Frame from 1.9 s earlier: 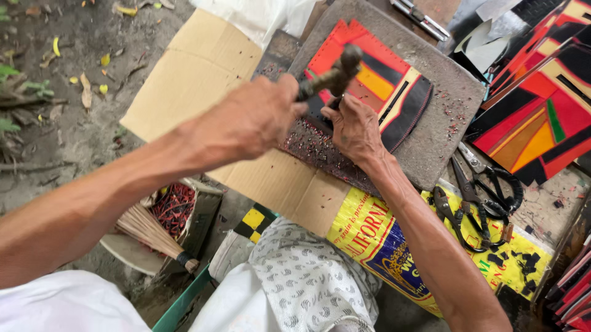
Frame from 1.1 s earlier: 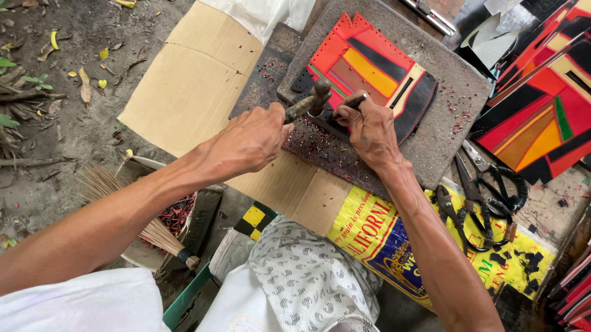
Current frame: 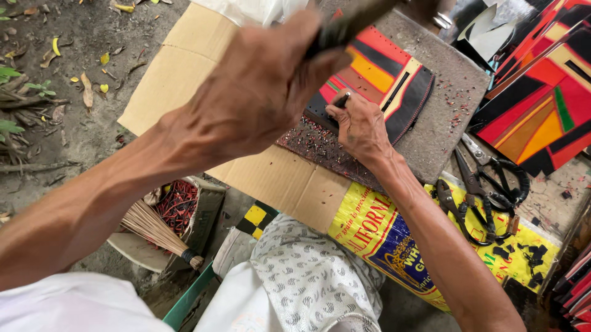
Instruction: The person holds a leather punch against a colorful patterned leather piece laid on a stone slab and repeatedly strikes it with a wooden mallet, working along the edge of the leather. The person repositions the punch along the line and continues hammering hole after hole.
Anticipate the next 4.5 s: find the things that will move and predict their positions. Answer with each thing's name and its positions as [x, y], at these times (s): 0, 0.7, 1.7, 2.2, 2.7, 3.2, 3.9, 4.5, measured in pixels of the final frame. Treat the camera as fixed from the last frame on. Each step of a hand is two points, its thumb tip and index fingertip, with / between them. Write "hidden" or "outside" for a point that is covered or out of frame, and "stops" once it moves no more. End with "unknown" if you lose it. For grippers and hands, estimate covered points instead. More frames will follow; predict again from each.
ball-peen hammer: [365, 16] [306, 99] [306, 100] [341, 83] [357, 29] [308, 94] [313, 105] [313, 105]
metal leather punch: [339, 101] [344, 100] [352, 108] [344, 106] [343, 107] [343, 98] [362, 105] [358, 107]
left hand: [330, 69]/[303, 67] [293, 123]/[269, 122] [296, 121]/[272, 120] [326, 109]/[300, 102] [329, 77]/[303, 72] [294, 116]/[268, 120] [298, 130]/[277, 127] [298, 129]/[275, 127]
right hand: [330, 106]/[338, 108] [334, 100]/[343, 104] [341, 110]/[345, 113] [335, 110]/[347, 110] [332, 115]/[344, 112] [342, 107]/[340, 106] [355, 105]/[355, 108] [351, 108]/[353, 111]

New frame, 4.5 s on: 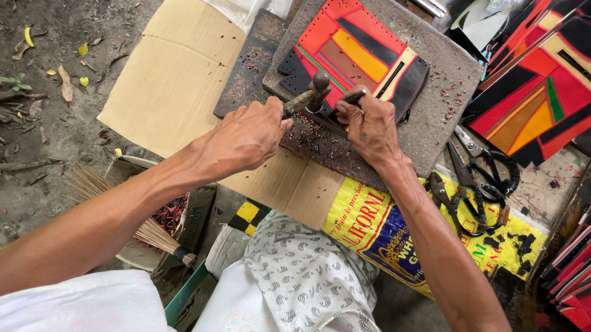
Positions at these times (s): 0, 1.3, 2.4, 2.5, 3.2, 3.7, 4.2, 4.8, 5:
ball-peen hammer: [304, 99] [306, 9] [306, 103] [305, 101] [315, 100] [298, 87] stops
metal leather punch: [350, 100] [341, 98] [366, 107] [364, 106] [363, 106] [361, 105] [355, 107] [365, 113] [364, 112]
left hand: [289, 124]/[265, 122] [326, 23]/[325, 30] [287, 127]/[267, 123] [285, 124]/[265, 120] [294, 122]/[274, 119] [286, 109]/[263, 113] stops
right hand: [343, 100]/[345, 104] [333, 104]/[341, 106] [359, 105]/[360, 108] [358, 105]/[359, 109] [354, 106]/[355, 107] [353, 105]/[354, 108] [354, 108]/[352, 113] [361, 111]/[362, 115] [363, 112]/[362, 114]

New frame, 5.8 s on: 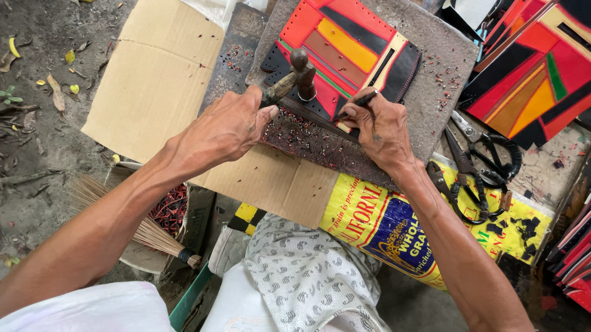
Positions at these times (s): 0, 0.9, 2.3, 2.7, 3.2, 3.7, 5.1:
ball-peen hammer: [284, 85] [324, 75] [306, 79] [298, 92] [297, 92] [299, 92] [337, 75]
metal leather punch: [358, 103] [350, 102] [345, 101] [350, 106] [350, 97] [351, 97] [343, 101]
left hand: [273, 110]/[249, 114] [303, 108]/[286, 100] [284, 109]/[259, 111] [281, 119]/[256, 120] [281, 119]/[256, 119] [282, 118]/[258, 120] [317, 107]/[290, 102]
right hand: [351, 103]/[352, 107] [342, 106]/[344, 108] [343, 109]/[343, 104] [344, 106]/[342, 111] [347, 98]/[345, 101] [347, 99]/[345, 104] [335, 104]/[338, 102]

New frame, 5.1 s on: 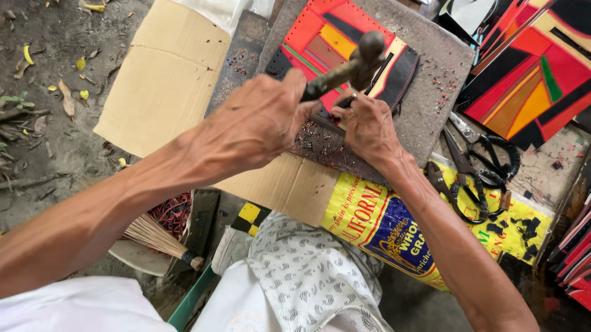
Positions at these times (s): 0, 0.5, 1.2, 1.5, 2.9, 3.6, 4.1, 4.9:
ball-peen hammer: [338, 76] [342, 70] [315, 79] [294, 93] [293, 92] [333, 56] [324, 72] [296, 91]
metal leather punch: [344, 102] [341, 103] [339, 102] [346, 101] [345, 99] [338, 99] [334, 100] [332, 97]
left hand: [319, 106]/[293, 102] [311, 110]/[287, 102] [293, 110]/[264, 112] [280, 116]/[257, 116] [278, 119]/[255, 122] [308, 91]/[287, 81] [299, 108]/[273, 100] [280, 121]/[260, 117]

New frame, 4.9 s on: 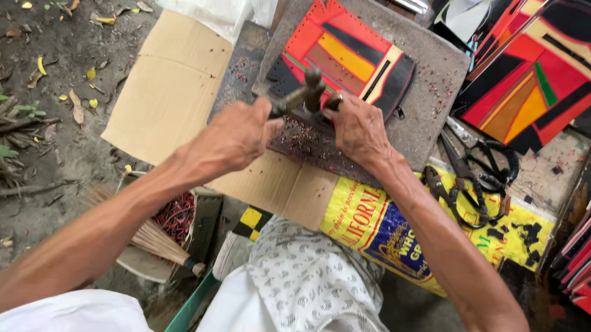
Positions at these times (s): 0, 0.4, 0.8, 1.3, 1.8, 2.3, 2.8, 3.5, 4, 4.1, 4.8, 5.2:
ball-peen hammer: [295, 98] [300, 108] [300, 106] [315, 116] [302, 105] [333, 87] [355, 86] [355, 80] [304, 62] [304, 64] [354, 84] [348, 87]
metal leather punch: [331, 103] [381, 96] [362, 112] [368, 113] [363, 115] [391, 103] [392, 96] [367, 121] [366, 115] [366, 114] [358, 114] [354, 113]
left hand: [280, 126]/[261, 122] [281, 134]/[263, 128] [283, 132]/[263, 128] [296, 136]/[274, 131] [284, 129]/[260, 127] [319, 134]/[306, 110] [329, 130]/[326, 100] [330, 111]/[323, 96] [292, 101]/[273, 95] [291, 105]/[271, 97] [334, 110]/[312, 101] [334, 110]/[314, 99]
right hand: [330, 113]/[333, 107] [375, 87]/[372, 96] [355, 112]/[356, 115] [359, 112]/[360, 117] [354, 114]/[356, 116] [382, 93]/[382, 96] [385, 84]/[387, 91] [360, 117]/[363, 120] [357, 114]/[359, 119] [358, 111]/[359, 118] [346, 116]/[351, 116] [344, 114]/[351, 115]

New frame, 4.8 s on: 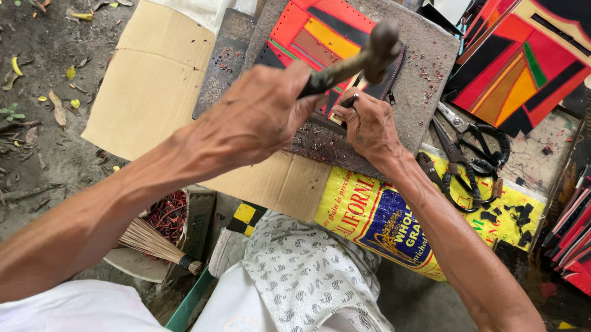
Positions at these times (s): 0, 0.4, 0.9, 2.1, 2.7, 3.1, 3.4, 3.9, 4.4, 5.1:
ball-peen hammer: [344, 70] [337, 74] [317, 80] [305, 100] [359, 77] [366, 75] [369, 19] [317, 90] [297, 91] [298, 88]
metal leather punch: [348, 102] [345, 101] [343, 102] [359, 106] [353, 106] [353, 106] [352, 106] [353, 106] [386, 89] [348, 98]
colorful patchwork leather piece: [331, 50] [331, 50] [331, 50] [331, 50] [331, 50] [331, 50] [331, 50] [331, 50] [317, 44] [317, 41]
left hand: [323, 98]/[300, 90] [324, 98]/[302, 87] [297, 106]/[273, 101] [285, 126]/[264, 122] [329, 105]/[303, 97] [338, 103]/[313, 94] [343, 64]/[336, 53] [303, 115]/[277, 112] [285, 115]/[264, 115] [284, 114]/[263, 114]
right hand: [336, 105]/[342, 105] [334, 103]/[341, 104] [335, 109]/[340, 108] [350, 107]/[350, 113] [345, 107]/[348, 112] [345, 107]/[347, 111] [344, 109]/[348, 115] [344, 108]/[347, 110] [386, 78]/[383, 88] [345, 98]/[344, 102]

